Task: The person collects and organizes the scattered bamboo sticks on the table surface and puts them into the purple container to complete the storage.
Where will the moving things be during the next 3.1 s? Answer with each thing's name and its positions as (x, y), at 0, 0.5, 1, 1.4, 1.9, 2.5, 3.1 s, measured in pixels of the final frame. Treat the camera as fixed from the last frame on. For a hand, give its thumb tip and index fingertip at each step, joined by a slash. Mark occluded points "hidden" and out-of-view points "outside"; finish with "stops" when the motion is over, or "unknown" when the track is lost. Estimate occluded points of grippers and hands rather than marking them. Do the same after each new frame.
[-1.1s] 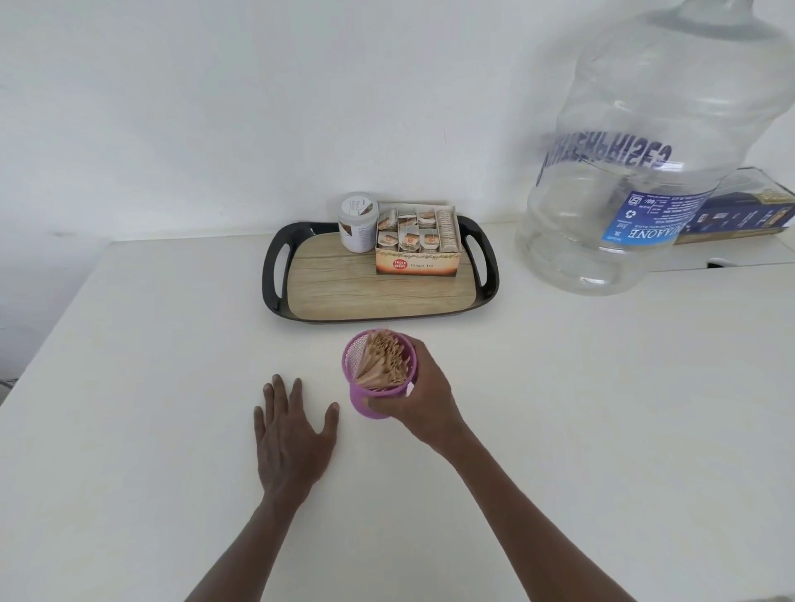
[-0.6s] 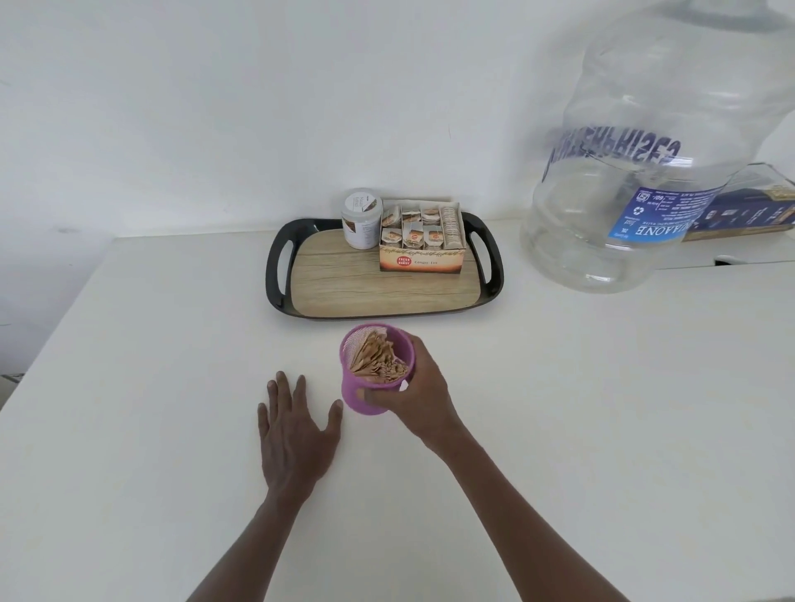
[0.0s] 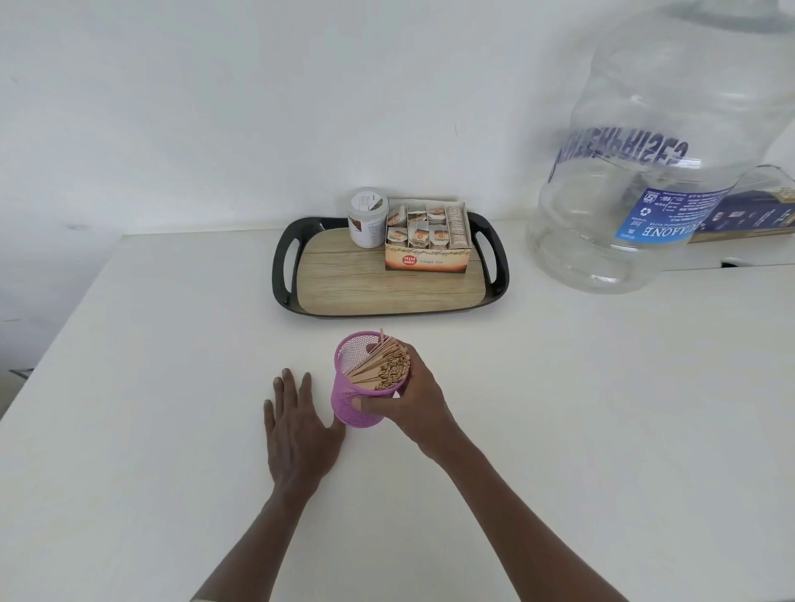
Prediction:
purple container of bamboo sticks: (368, 379) (373, 393) (374, 403) (374, 403) (371, 397) (330, 255) (321, 237)
left hand: (341, 408)/(302, 375) (322, 405)/(303, 377) (325, 424)/(346, 378) (337, 427)/(350, 392) (360, 429)/(352, 377) (327, 277)/(316, 242) (320, 250)/(311, 226)
right hand: (355, 406)/(378, 349) (381, 431)/(372, 363) (397, 431)/(394, 361) (392, 425)/(398, 376) (381, 426)/(390, 373) (339, 274)/(348, 237) (329, 245)/(329, 222)

